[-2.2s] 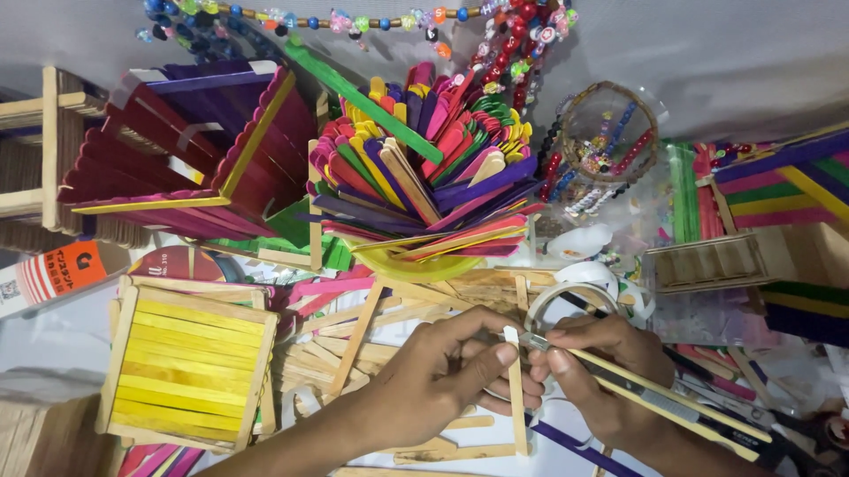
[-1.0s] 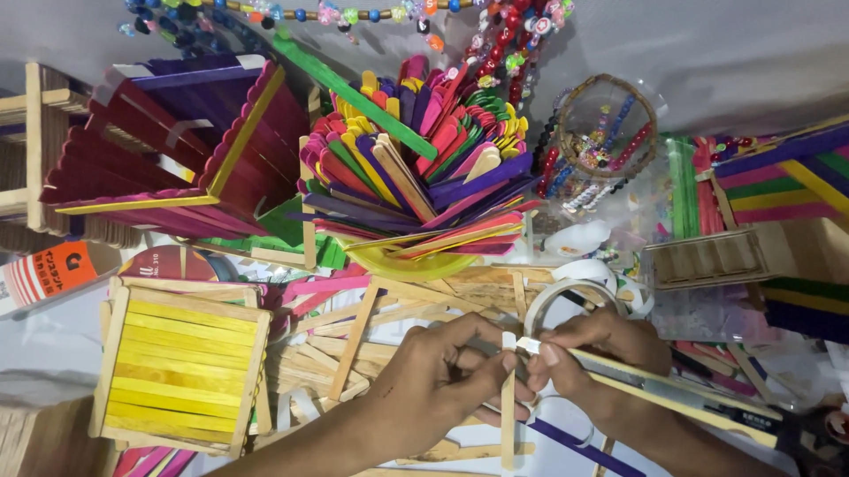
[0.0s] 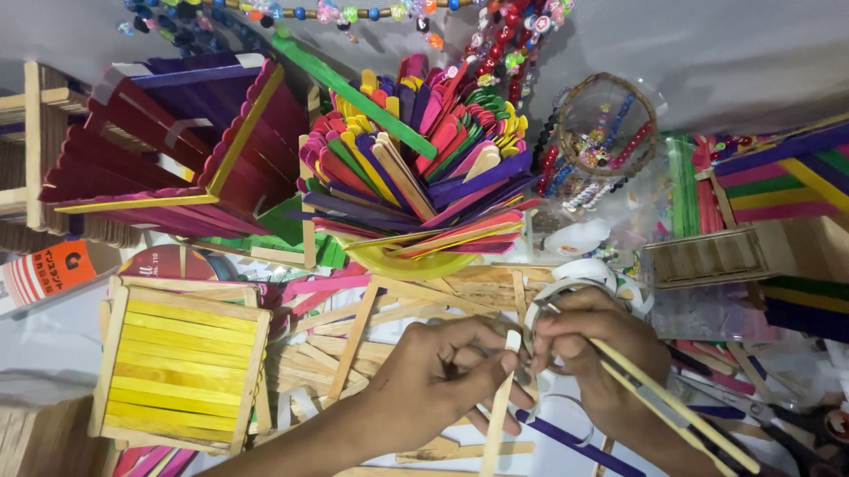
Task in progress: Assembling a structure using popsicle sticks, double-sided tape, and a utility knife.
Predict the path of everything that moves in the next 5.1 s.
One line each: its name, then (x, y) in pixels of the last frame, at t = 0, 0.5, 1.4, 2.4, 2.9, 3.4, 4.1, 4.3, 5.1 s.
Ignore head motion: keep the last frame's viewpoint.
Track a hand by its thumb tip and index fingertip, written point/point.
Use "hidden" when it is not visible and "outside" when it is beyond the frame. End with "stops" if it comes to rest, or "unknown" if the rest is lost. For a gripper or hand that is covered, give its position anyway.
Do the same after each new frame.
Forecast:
plain wooden popsicle stick with white taped ends: (500, 404) (494, 409) (494, 418) (501, 429) (505, 389) (508, 390) (507, 392) (507, 391) (498, 406)
pale yellow utility knife: (650, 396) (618, 409) (638, 403) (651, 417) (635, 415) (640, 413) (633, 411) (633, 411) (603, 427)
left hand: (514, 362)/(516, 370) (515, 371)/(528, 370) (521, 379)/(530, 379) (531, 398)/(540, 382) (505, 363)/(501, 340) (502, 355)/(502, 338) (505, 357)/(501, 343) (502, 357)/(502, 337) (505, 366)/(490, 360)
right hand: (566, 340)/(541, 332) (526, 351)/(527, 342) (544, 347)/(535, 338) (543, 362)/(543, 359) (551, 377)/(553, 350) (547, 366)/(557, 337) (557, 369)/(555, 338) (557, 372)/(554, 338) (532, 388)/(542, 375)

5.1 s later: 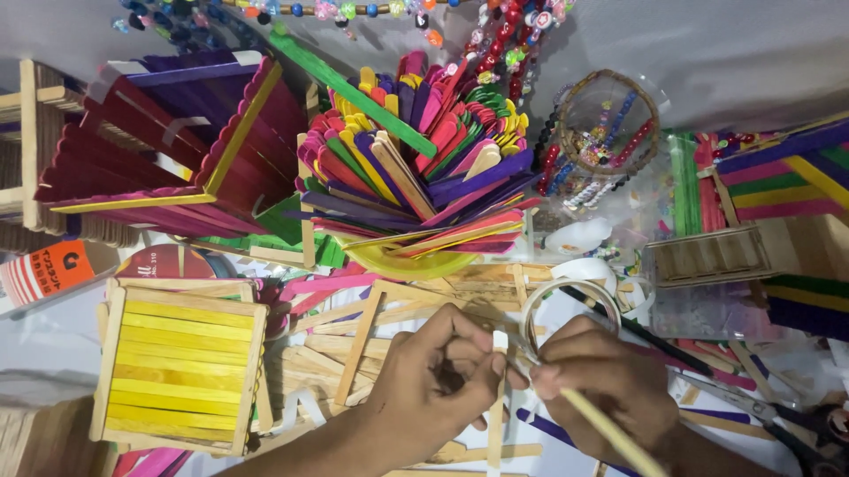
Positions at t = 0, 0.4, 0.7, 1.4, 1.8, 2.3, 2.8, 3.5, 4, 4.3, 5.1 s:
pale yellow utility knife: (604, 425) (612, 434) (610, 424) (614, 421) (612, 419) (617, 415) (614, 424) stops
left hand: (504, 365)/(489, 359) (507, 373)/(498, 342) (513, 376)/(508, 335) (513, 376)/(510, 331) (510, 370)/(506, 334) (513, 372)/(510, 331) (512, 374)/(513, 337) (511, 372)/(512, 335) (513, 372)/(511, 334) (514, 372)/(514, 335) (509, 369)/(510, 343)
right hand: (532, 386)/(542, 374) (538, 407)/(530, 384) (543, 396)/(535, 360) (544, 394)/(527, 357) (540, 392)/(524, 355) (564, 398)/(537, 353) (545, 397)/(525, 367) (542, 391)/(523, 366) stops

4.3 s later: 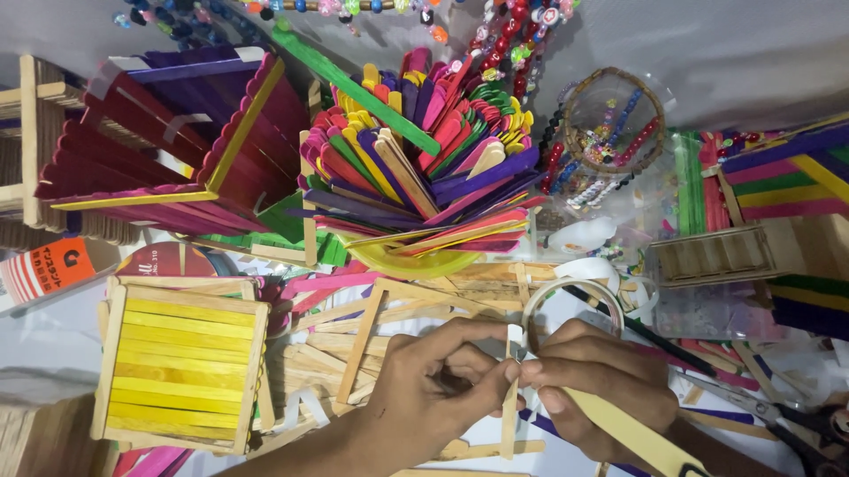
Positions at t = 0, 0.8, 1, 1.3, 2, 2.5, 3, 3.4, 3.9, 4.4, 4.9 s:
plain wooden popsicle stick with white taped ends: (511, 396) (508, 392) (509, 395) (511, 396) (510, 398) (509, 400) (509, 399) (487, 406) (479, 381) (477, 373) (481, 369)
pale yellow utility knife: (620, 424) (617, 423) (617, 421) (617, 428) (620, 428) (625, 418) (633, 414) (652, 397) (588, 407) (574, 397) (573, 394)
left hand: (517, 373)/(516, 335) (511, 370)/(512, 343) (514, 373)/(513, 344) (515, 375)/(513, 346) (516, 373)/(516, 345) (515, 375)/(515, 344) (515, 374)/(512, 344) (509, 374)/(510, 356) (494, 355)/(495, 353) (494, 354)/(497, 341) (494, 356)/(492, 358)
right hand: (544, 391)/(526, 364) (539, 395)/(526, 362) (546, 396)/(532, 358) (544, 402)/(526, 365) (545, 395)/(526, 364) (571, 386)/(540, 350) (580, 387)/(541, 347) (605, 370)/(602, 333) (601, 410)/(563, 372) (541, 372)/(536, 357) (520, 375)/(525, 357)

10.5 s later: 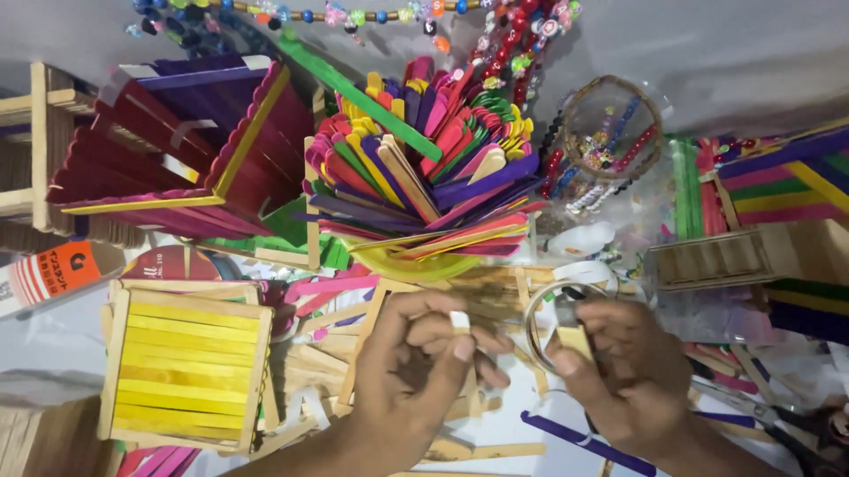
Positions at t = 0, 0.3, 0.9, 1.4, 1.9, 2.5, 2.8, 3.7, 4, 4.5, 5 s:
plain wooden popsicle stick with white taped ends: (467, 363) (474, 336) (544, 386) (483, 385) (477, 405) (474, 402) (476, 402) (484, 402) (487, 398) (485, 397) (494, 410)
pale yellow utility knife: (577, 352) (574, 381) (596, 381) (587, 386) (590, 388) (590, 388) (592, 386) (590, 385) (589, 395) (588, 395) (591, 384)
left hand: (464, 345)/(460, 312) (420, 315)/(413, 296) (497, 412)/(503, 405) (510, 381)/(512, 334) (504, 376)/(516, 354) (496, 368)/(519, 349) (498, 369)/(521, 354) (504, 375)/(520, 349) (506, 381)/(519, 349) (504, 381)/(517, 346) (510, 394)/(533, 370)
right hand: (564, 351)/(582, 311) (529, 381)/(530, 359) (561, 381)/(550, 387) (561, 377)/(565, 335) (547, 374)/(549, 342) (541, 373)/(544, 345) (540, 371)/(552, 349) (542, 369)/(547, 348) (533, 379)/(541, 349) (534, 379)/(536, 349) (541, 366)/(544, 350)

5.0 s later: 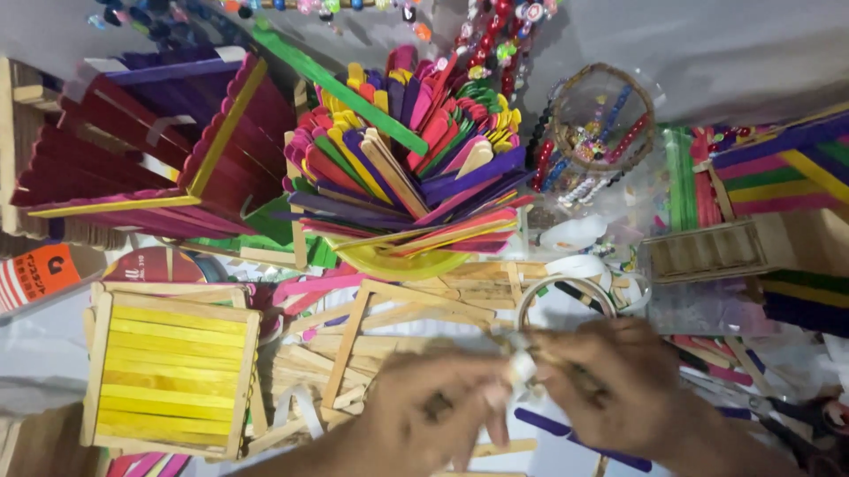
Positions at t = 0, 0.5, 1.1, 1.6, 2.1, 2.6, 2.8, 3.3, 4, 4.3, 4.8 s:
plain wooden popsicle stick with white taped ends: (484, 411) (476, 408) (452, 380) (468, 385) (474, 379) (474, 383) (473, 384) (473, 394) stops
pale yellow utility knife: (585, 382) (594, 384) (598, 369) (642, 388) (628, 396) (627, 400) (625, 397) (627, 382) (629, 380) stops
left hand: (501, 394)/(525, 369) (492, 388)/(514, 361) (464, 339)/(477, 307) (479, 350)/(483, 306) (490, 360)/(500, 320) (487, 359)/(494, 323) (483, 355)/(494, 326) (486, 365)/(503, 342) (483, 365)/(501, 340) stops
right hand: (534, 363)/(537, 348) (549, 361)/(554, 350) (557, 336)/(539, 316) (565, 361)/(561, 344) (553, 379)/(559, 350) (542, 376)/(551, 350) (547, 376)/(555, 352) (546, 383)/(547, 348) (550, 380)/(550, 353) (551, 379)/(550, 351) (565, 374)/(558, 346)

